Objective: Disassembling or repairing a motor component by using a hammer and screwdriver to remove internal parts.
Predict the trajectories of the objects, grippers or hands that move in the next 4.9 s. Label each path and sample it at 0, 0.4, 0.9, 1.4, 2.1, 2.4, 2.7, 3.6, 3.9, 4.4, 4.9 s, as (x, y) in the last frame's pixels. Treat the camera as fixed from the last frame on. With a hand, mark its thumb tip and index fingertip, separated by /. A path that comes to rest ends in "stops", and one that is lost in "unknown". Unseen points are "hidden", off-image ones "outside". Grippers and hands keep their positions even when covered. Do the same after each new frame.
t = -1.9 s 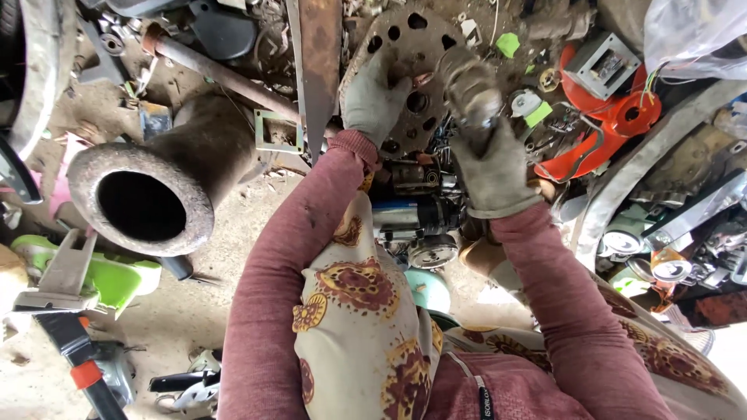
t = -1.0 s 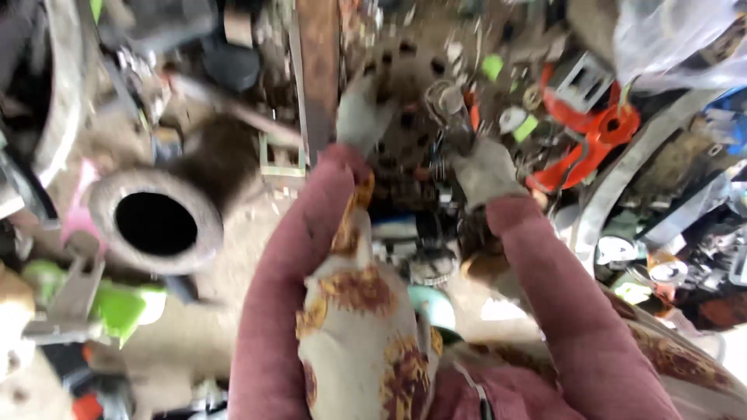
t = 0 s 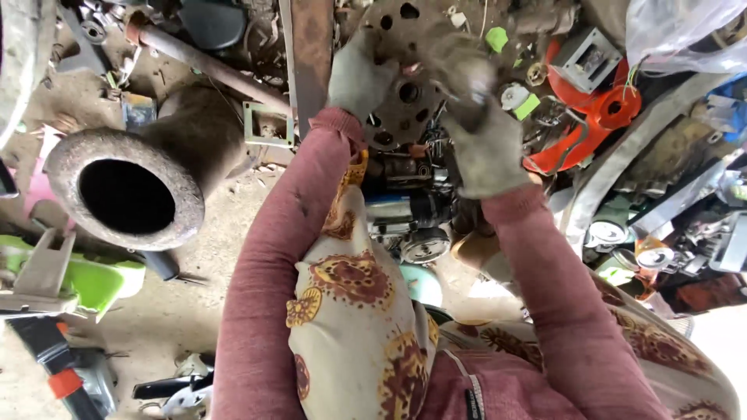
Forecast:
metal-handled hammer: (467, 82) (464, 96) (482, 91) (497, 108) (509, 129) (517, 126) (514, 125) (519, 124) (529, 123) (532, 106) (506, 135)
small copper piece: (410, 69) (410, 63) (411, 66) (411, 60) (415, 78) (416, 85) (411, 87) (436, 80) (443, 81) stops
left hand: (393, 58)/(385, 40) (399, 56)/(382, 34) (390, 59)/(381, 41) (387, 55)/(378, 17) (395, 83)/(404, 66) (403, 87)/(404, 64) (398, 98)/(400, 69) (427, 94)/(423, 75) (432, 93)/(426, 66) (410, 93)/(405, 64) (352, 128)/(350, 107)
right hand: (442, 127)/(468, 104) (465, 143)/(477, 126) (470, 123)/(485, 115) (480, 164)/(488, 142) (485, 164)/(494, 157) (487, 167)/(492, 159) (499, 181)/(488, 169) (491, 165)/(493, 162) (492, 164)/(497, 160) (489, 153)/(504, 141) (489, 165)/(517, 156)

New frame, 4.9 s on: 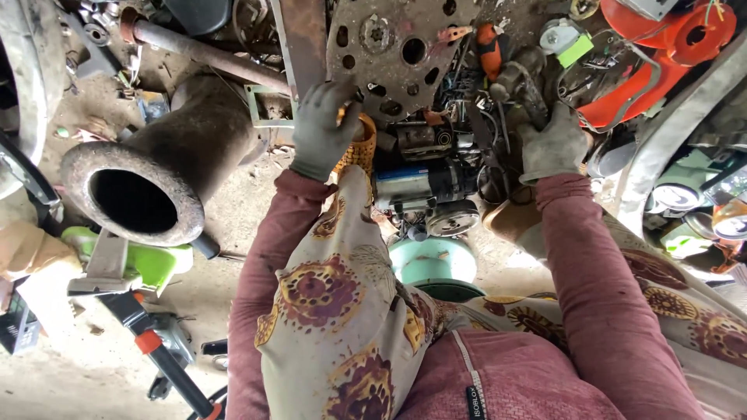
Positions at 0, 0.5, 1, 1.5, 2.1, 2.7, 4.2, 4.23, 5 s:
metal-handled hammer: (529, 93) (537, 110) stops
blue and black motor pump: (425, 187) (425, 187) (425, 187) (425, 187) (420, 195) (412, 201) stops
rusty cylindrical motor part: (421, 138) (421, 138) (421, 138) (421, 138) (421, 138) (423, 127) (360, 98) stops
left hand: (357, 99)/(353, 75) (374, 92)/(373, 68) (427, 148)/(435, 122) (370, 125)/(377, 108) (366, 123)/(371, 110) (364, 121)/(366, 106) (369, 139)/(375, 112) stops
right hand: (520, 126)/(555, 111) (547, 110)/(570, 92) (440, 147)/(436, 125) (420, 166)/(430, 138) (425, 199)/(429, 191) (423, 154)/(421, 144) (458, 129)/(464, 119) (459, 127)/(464, 119) (428, 145)/(428, 109)

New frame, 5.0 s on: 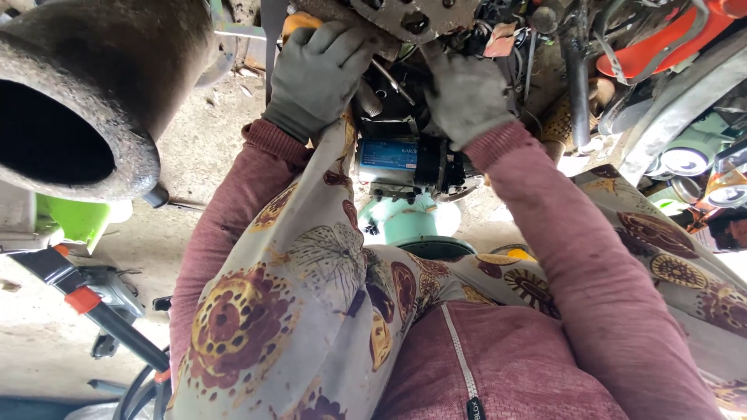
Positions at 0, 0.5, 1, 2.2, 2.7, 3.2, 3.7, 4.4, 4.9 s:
rusty cylindrical motor part: (356, 27) (355, 30) (351, 60) hidden hidden hidden hidden hidden hidden
left hand: (358, 75)/(371, 45) (359, 75)/(367, 40) (352, 69)/(348, 24) (230, 188)/(219, 180) (243, 180)/(252, 187) (260, 36)/(243, 7) outside outside outside
right hand: (428, 92)/(432, 46) (417, 115)/(431, 95) (373, 150)/(385, 113) unknown

